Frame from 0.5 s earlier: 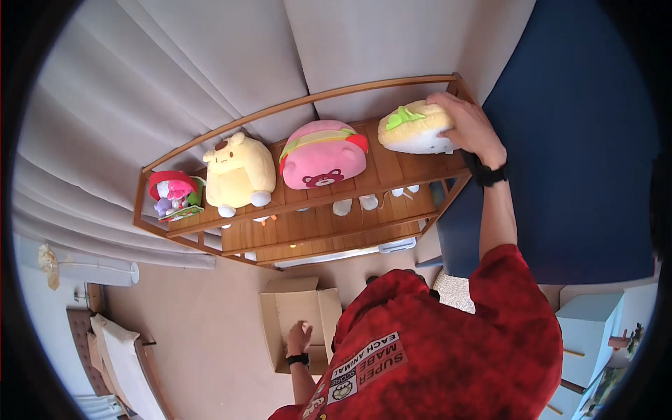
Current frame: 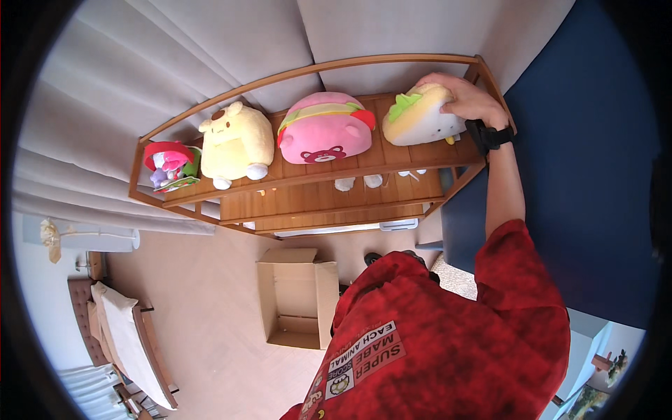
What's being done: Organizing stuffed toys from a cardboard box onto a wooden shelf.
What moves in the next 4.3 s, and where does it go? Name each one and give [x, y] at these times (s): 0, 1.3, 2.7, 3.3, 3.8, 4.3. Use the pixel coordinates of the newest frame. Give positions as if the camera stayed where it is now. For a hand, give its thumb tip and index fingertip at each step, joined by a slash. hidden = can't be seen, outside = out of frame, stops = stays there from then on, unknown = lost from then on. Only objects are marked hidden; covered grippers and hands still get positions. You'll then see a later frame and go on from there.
white and yellow sandwich plush toy: [424, 118] [423, 111] [421, 97] [428, 99] stops
left hand: [322, 337]/[320, 335] [324, 342]/[326, 340] [329, 346]/[329, 344] [338, 356]/[338, 354] [372, 373]/[373, 370] [412, 372]/[414, 368]
right hand: [446, 111]/[421, 86] [435, 111]/[431, 79] [441, 105]/[423, 73] [423, 144]/[419, 121] [373, 270]/[367, 262] [379, 275]/[380, 272]

